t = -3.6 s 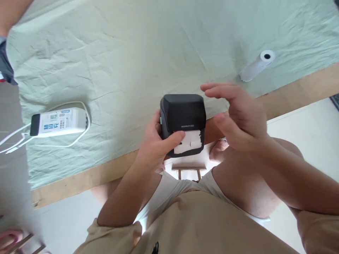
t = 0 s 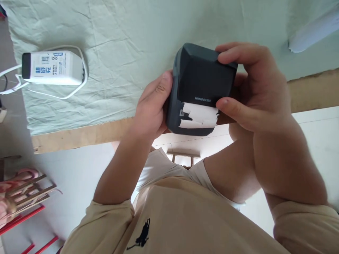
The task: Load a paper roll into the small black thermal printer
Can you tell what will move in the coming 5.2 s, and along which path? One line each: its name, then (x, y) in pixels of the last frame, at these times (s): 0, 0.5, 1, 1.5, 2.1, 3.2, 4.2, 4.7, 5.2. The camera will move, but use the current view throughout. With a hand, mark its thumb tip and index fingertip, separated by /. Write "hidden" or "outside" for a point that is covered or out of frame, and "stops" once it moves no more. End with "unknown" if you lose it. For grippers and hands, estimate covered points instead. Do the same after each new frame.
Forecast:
small black thermal printer: (200, 89) (201, 85) (200, 82) (197, 84) (199, 83) (197, 83) (195, 82) (197, 80) (194, 92)
thin paper roll with wide black core: hidden (197, 100) (199, 88) (322, 43) (269, 37) (256, 45) stops
white paper roll with narrow core: (314, 32) (314, 32) (314, 32) (314, 32) (314, 32) hidden (196, 91) (197, 90) hidden
left hand: (179, 64)/(181, 95) (173, 68)/(183, 81) (186, 69)/(189, 83) (183, 68)/(192, 86) (180, 68)/(191, 78) (182, 70)/(188, 80) (198, 99)/(175, 54) (197, 105)/(176, 53) (197, 88)/(182, 62)
right hand: (208, 110)/(211, 64) (225, 79)/(244, 55) (204, 87)/(198, 71) (315, 17)/(281, 20) (230, 60)/(256, 36) unknown

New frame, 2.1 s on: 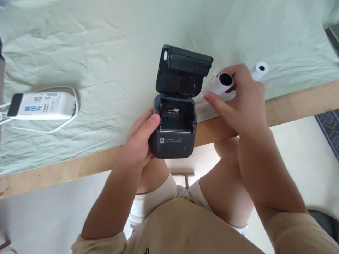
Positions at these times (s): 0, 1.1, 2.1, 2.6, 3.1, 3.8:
small black thermal printer: (176, 119) (174, 118) (174, 117) (175, 115) (173, 125) (170, 122)
thin paper roll with wide black core: (220, 85) (213, 90) stops
white paper roll with narrow core: (258, 71) hidden (172, 125) (174, 125) hidden hidden
left hand: (159, 111)/(170, 114) (161, 111)/(168, 116) (176, 131)/(157, 96) (176, 135)/(157, 96) (172, 126)/(162, 104) (149, 104)/(162, 110)

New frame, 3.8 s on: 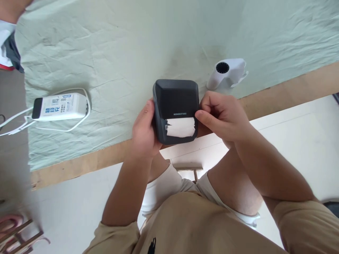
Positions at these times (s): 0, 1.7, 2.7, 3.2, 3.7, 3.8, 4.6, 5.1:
small black thermal printer: (176, 111) (177, 104) (178, 103) (178, 105) (177, 105) (177, 105) (178, 107) (179, 108)
thin paper roll with wide black core: (219, 75) (219, 75) (194, 92) (181, 102) (178, 96) (178, 98) (178, 100) (178, 101)
white paper roll with narrow core: hidden (280, 47) (266, 54) (259, 57) stops
left hand: (155, 94)/(168, 99) (155, 92)/(170, 99) (159, 93)/(169, 101) (166, 98)/(169, 99) (177, 113)/(168, 99) (176, 112)/(168, 98) (179, 112)/(170, 99) (179, 111)/(172, 99)
right hand: (193, 113)/(212, 117) (250, 60)/(262, 46) unknown

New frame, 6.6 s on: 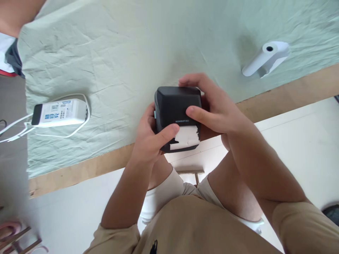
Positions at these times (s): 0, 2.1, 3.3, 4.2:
small black thermal printer: (178, 118) (183, 116) (175, 118) (171, 123)
left hand: (182, 121)/(169, 105) (180, 109)/(178, 106) (152, 97)/(164, 105) (133, 148)/(141, 140)
right hand: (179, 114)/(177, 89) (187, 122)/(180, 93) (179, 98)/(176, 93) (180, 99)/(176, 89)

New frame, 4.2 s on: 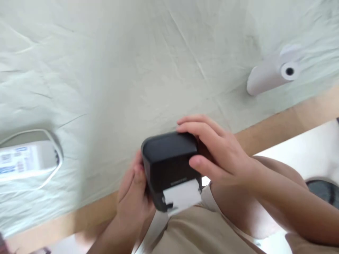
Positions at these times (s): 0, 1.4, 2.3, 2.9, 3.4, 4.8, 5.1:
thin paper roll with wide black core: hidden (178, 168) (222, 93) (220, 98) stops
white paper roll with narrow core: (272, 76) (272, 76) (272, 76) (284, 64) (265, 71) (286, 60) (271, 69)
left hand: (128, 201)/(136, 179) (154, 171)/(164, 154) (153, 167)/(162, 150) (154, 170)/(162, 146) (155, 172)/(162, 145) (154, 170)/(162, 147) (154, 169)/(162, 147)
right hand: (185, 166)/(174, 134) (187, 169)/(178, 165) (209, 107)/(219, 81) (261, 79)/(298, 49) (267, 88)/(261, 64) (262, 78)/(285, 44) (248, 89)/(270, 45)

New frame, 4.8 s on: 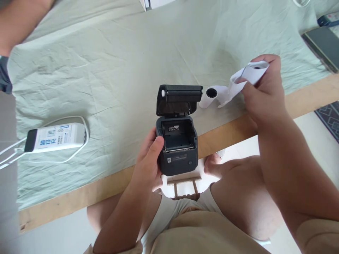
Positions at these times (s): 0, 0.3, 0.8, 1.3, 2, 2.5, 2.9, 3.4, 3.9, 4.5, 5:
white paper roll with narrow core: (250, 75) (242, 80) (246, 82) (246, 85) (238, 93) (246, 80) (246, 82) (257, 73) (185, 134) (180, 136) (177, 141)
right hand: (238, 86)/(247, 65) (230, 94)/(239, 66) (236, 90)/(237, 77) (240, 90)/(245, 77) (240, 101)/(233, 90) (245, 80)/(252, 65) (238, 76)/(241, 73) (244, 80)/(259, 55) (184, 136)/(185, 137) (187, 133)/(181, 140) (181, 155)/(185, 163)

